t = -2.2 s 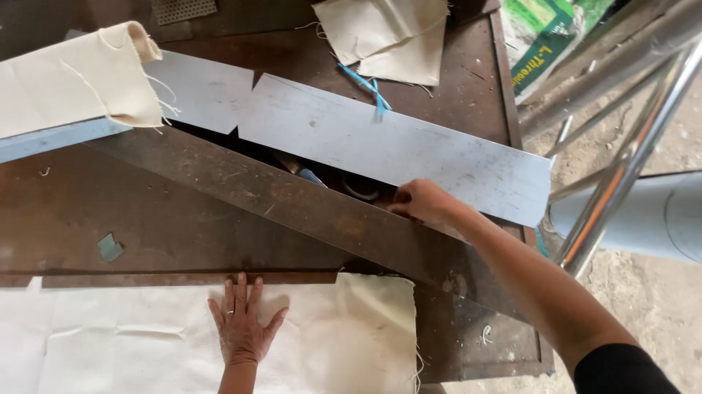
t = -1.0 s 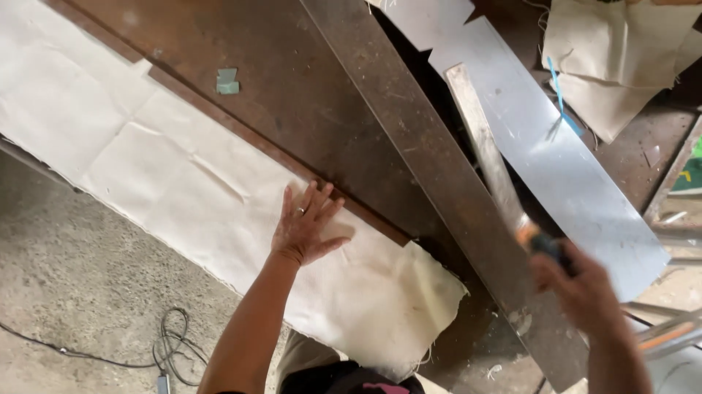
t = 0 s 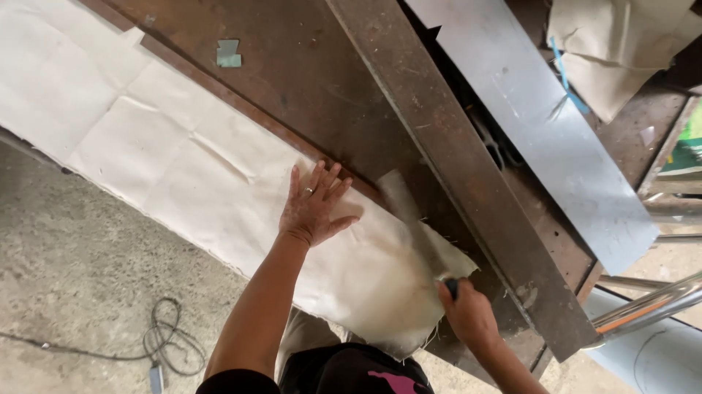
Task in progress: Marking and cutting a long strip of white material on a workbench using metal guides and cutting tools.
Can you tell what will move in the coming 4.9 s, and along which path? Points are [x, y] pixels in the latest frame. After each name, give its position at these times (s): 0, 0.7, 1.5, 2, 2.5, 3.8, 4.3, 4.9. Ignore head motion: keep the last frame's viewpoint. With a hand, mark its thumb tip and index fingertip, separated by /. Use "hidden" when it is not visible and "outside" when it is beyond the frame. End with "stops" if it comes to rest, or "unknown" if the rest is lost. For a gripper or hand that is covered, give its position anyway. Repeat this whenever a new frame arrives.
flat metal bar tool with blue handle: [419, 232] [375, 191] [296, 140] [291, 133] [301, 126] [205, 67] [174, 49] [129, 1]
left hand: [357, 220]/[346, 178] [340, 223]/[277, 168] [330, 220]/[276, 170] [319, 215]/[276, 168] [240, 138]/[172, 92] [205, 134]/[165, 91] [132, 65]/[61, 22] [106, 64]/[50, 22]
right hand: [440, 288]/[455, 295] [408, 241]/[428, 244] [333, 174]/[362, 178] [327, 171]/[355, 167] [338, 163]/[360, 170] [238, 106]/[268, 123] [208, 91]/[228, 95] [167, 46]/[191, 56]

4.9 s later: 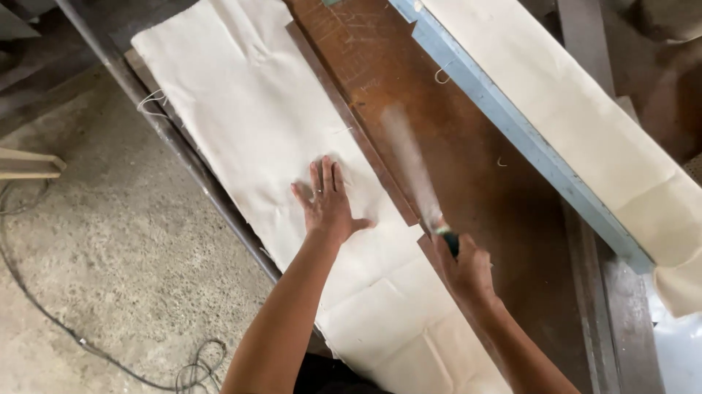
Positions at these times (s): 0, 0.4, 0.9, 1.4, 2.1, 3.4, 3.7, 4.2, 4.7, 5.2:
flat metal bar tool with blue handle: [420, 186] [405, 135] [393, 89] [335, 55] [322, 56] [417, 188] [408, 178] [388, 106] [367, 98] [459, 252]
left hand: [367, 223]/[334, 165] [368, 224]/[332, 164] [355, 198]/[319, 147] [345, 192]/[302, 131] [338, 188]/[296, 124] [363, 185]/[334, 110] [362, 187]/[324, 111] [361, 186]/[326, 111] [362, 182]/[329, 106] [425, 287]/[396, 216]
right hand: [437, 240]/[452, 257] [412, 202]/[430, 218] [401, 159]/[423, 178] [364, 124]/[386, 146] [338, 102]/[368, 118] [433, 237]/[452, 251] [421, 221]/[440, 235] [394, 169]/[418, 185] [385, 148]/[405, 164] [472, 300]/[489, 318]

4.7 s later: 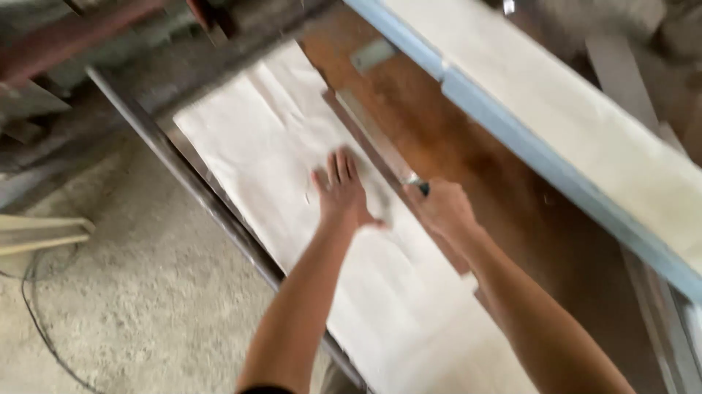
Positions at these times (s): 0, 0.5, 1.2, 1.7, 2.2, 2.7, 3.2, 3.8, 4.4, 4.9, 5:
flat metal bar tool with blue handle: [384, 147] [508, 316] [497, 279] [554, 340] outside [587, 343] outside outside outside outside outside
left hand: [383, 226]/[348, 156] [452, 330]/[417, 258] [454, 319]/[420, 249] [454, 318]/[419, 249] outside/[484, 346] outside/[489, 349] outside/[487, 347] outside/[490, 360] outside outside outside
right hand: [404, 194]/[423, 206] [500, 341]/[519, 359] [484, 291]/[501, 300] [533, 356]/[552, 378] [548, 380]/[568, 391] [538, 327]/[555, 339] [565, 376]/[583, 386] outside outside outside outside

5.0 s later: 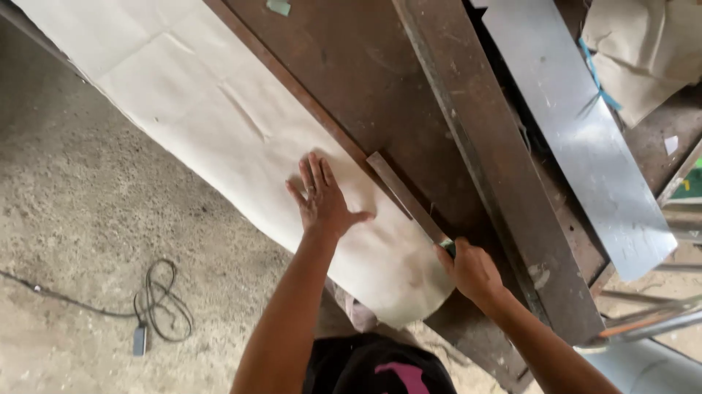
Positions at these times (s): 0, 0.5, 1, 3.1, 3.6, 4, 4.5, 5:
flat metal bar tool with blue handle: [412, 206] [372, 122] [342, 85] outside outside stops
white canvas strip with brown metal edge: [181, 82] [181, 82] [181, 82] [181, 82] [154, 13] [135, 10] outside [144, 7]
left hand: [367, 217]/[322, 159] [366, 211]/[320, 153] [320, 147]/[269, 89] outside [187, 116]/[189, 128] [149, 71]/[161, 81] [156, 43]/[172, 54] [120, 42]/[144, 62]
right hand: [439, 250]/[458, 257] [394, 181]/[417, 198] [365, 149]/[392, 159] outside [407, 241]/[437, 243] [390, 307]/[376, 320] [420, 258]/[425, 267] [335, 121]/[358, 131]

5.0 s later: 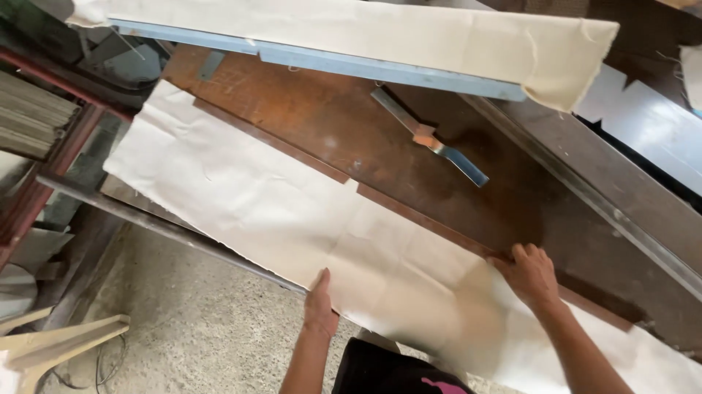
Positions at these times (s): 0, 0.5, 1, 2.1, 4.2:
white canvas strip with brown metal edge: [335, 239] [347, 219] [344, 206] [371, 209] [371, 209]
notched sheet metal strip, pale blue and brown: [636, 113] [636, 113] [636, 113] [659, 144] outside
left hand: [325, 272]/[329, 272] [334, 248]/[339, 249] [369, 267]/[378, 272] [482, 349]/[468, 353] [411, 329]/[406, 321]
right hand: [492, 262]/[513, 262] [509, 252]/[528, 258] [530, 301]/[570, 287] outside outside

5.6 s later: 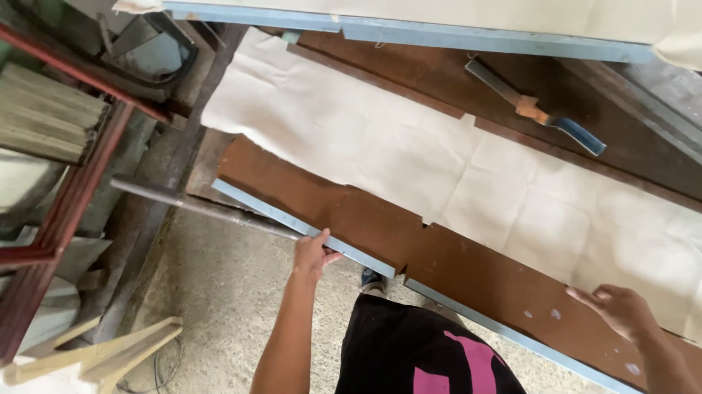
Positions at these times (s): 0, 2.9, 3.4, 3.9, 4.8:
white canvas strip with brown metal edge: [452, 173] [479, 178] [476, 168] [454, 165] [454, 165]
notched sheet metal strip, pale blue and brown: [422, 257] hidden hidden [366, 259] [424, 240]
right hand: [578, 298]/[576, 293] outside outside outside [683, 357]/[667, 350]

